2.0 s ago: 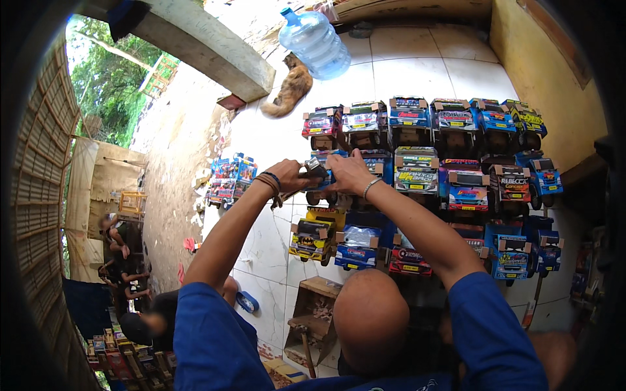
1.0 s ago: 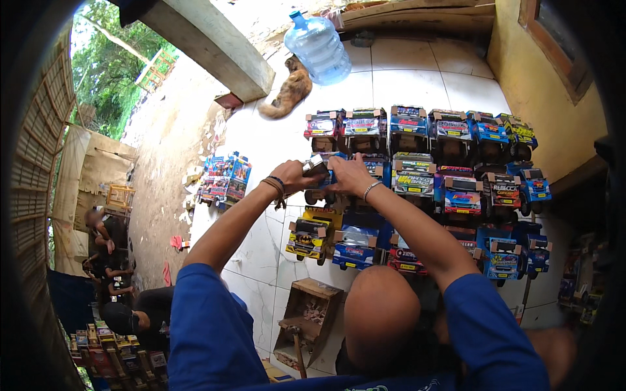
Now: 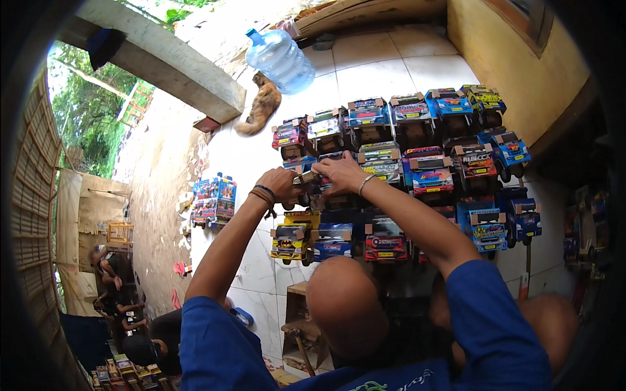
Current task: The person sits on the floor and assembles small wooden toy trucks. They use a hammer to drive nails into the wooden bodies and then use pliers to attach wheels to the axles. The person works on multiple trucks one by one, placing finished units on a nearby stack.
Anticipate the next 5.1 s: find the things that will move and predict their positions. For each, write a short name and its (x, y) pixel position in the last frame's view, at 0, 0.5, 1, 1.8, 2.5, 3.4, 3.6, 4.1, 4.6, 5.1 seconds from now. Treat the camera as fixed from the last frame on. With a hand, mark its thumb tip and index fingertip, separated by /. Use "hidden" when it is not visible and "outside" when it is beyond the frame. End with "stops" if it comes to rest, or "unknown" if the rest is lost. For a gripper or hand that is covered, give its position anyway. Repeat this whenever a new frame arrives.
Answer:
metal staple gun: (304, 180) (304, 178) (301, 174) (323, 169) (328, 168) (340, 167) (341, 165) (345, 162) stops
left hand: (304, 192)/(290, 184) (300, 191)/(288, 183) (298, 185)/(286, 177) (325, 184)/(307, 178) (327, 182)/(314, 176) (340, 182)/(327, 171) (338, 179)/(328, 167) (345, 176)/(329, 166) (347, 173)/(329, 165) (351, 175)/(336, 164)
right hand: (326, 198)/(315, 169) (322, 201)/(314, 170) (332, 199)/(325, 156) (344, 190)/(341, 164) (348, 192)/(340, 155) (364, 186)/(358, 156) (364, 188)/(355, 151) (363, 188)/(355, 153) (362, 188)/(352, 148) (449, 187)/(423, 145)

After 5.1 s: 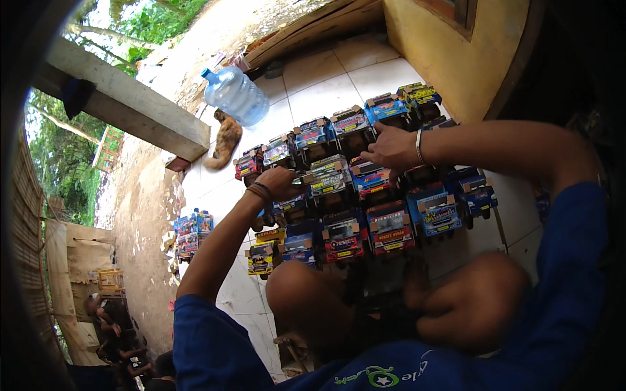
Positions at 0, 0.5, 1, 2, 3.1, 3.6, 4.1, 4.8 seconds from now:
metal staple gun: (297, 180) (319, 175) (321, 170) (322, 172) (344, 178) (344, 179) (343, 177) (354, 171)
left hand: (304, 191)/(291, 184) (315, 188)/(305, 181) (321, 185)/(303, 183) (332, 187)/(315, 188) (338, 193)/(328, 186) (339, 193)/(326, 185) (337, 186)/(329, 184) (357, 183)/(345, 175)
right hand: (393, 184)/(363, 152) (338, 196)/(331, 161) (338, 195)/(331, 162) (339, 195)/(333, 164) (365, 200)/(350, 169) (364, 201)/(347, 169) (362, 197)/(346, 167) (386, 193)/(374, 157)

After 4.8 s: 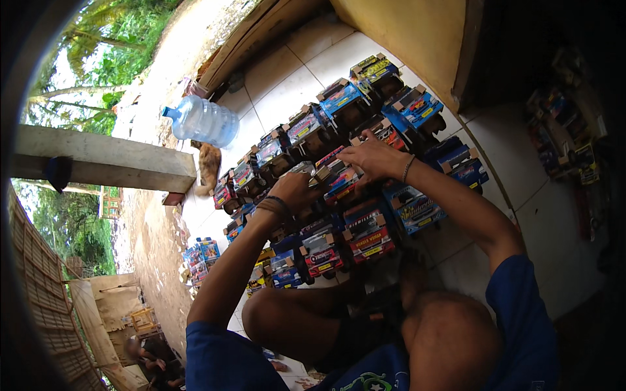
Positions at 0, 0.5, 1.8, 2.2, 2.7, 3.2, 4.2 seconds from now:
metal staple gun: (319, 178) (330, 170) (331, 167) (330, 168) (315, 162) (345, 148) (346, 146)
left hand: (323, 191)/(311, 183) (335, 184)/(322, 178) (344, 182)/(336, 179) (345, 182)/(328, 181) (324, 179)/(306, 173) (348, 164)/(332, 153) (352, 159)/(330, 153)
right hand: (360, 191)/(339, 156) (356, 188)/(340, 152) (355, 185)/(341, 156) (355, 184)/(343, 154) (377, 177)/(350, 131) (374, 173)/(358, 141) (373, 174)/(357, 144)

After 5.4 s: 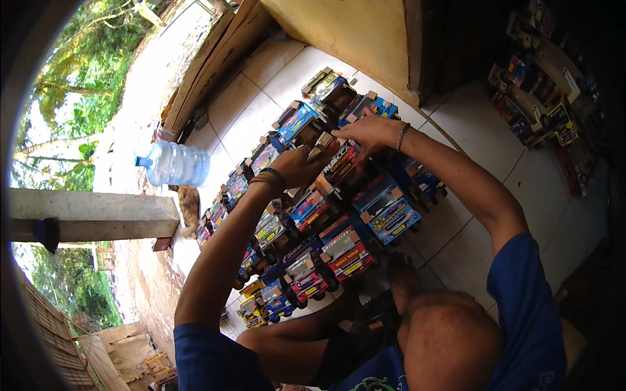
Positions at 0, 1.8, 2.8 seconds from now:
metal staple gun: (321, 148) (325, 146) (305, 150)
left hand: (329, 162)/(312, 165) (340, 161)/(316, 165) (320, 162)/(301, 157)
right hand: (363, 173)/(335, 133) (352, 161)/(340, 138) (470, 145)/(447, 98)

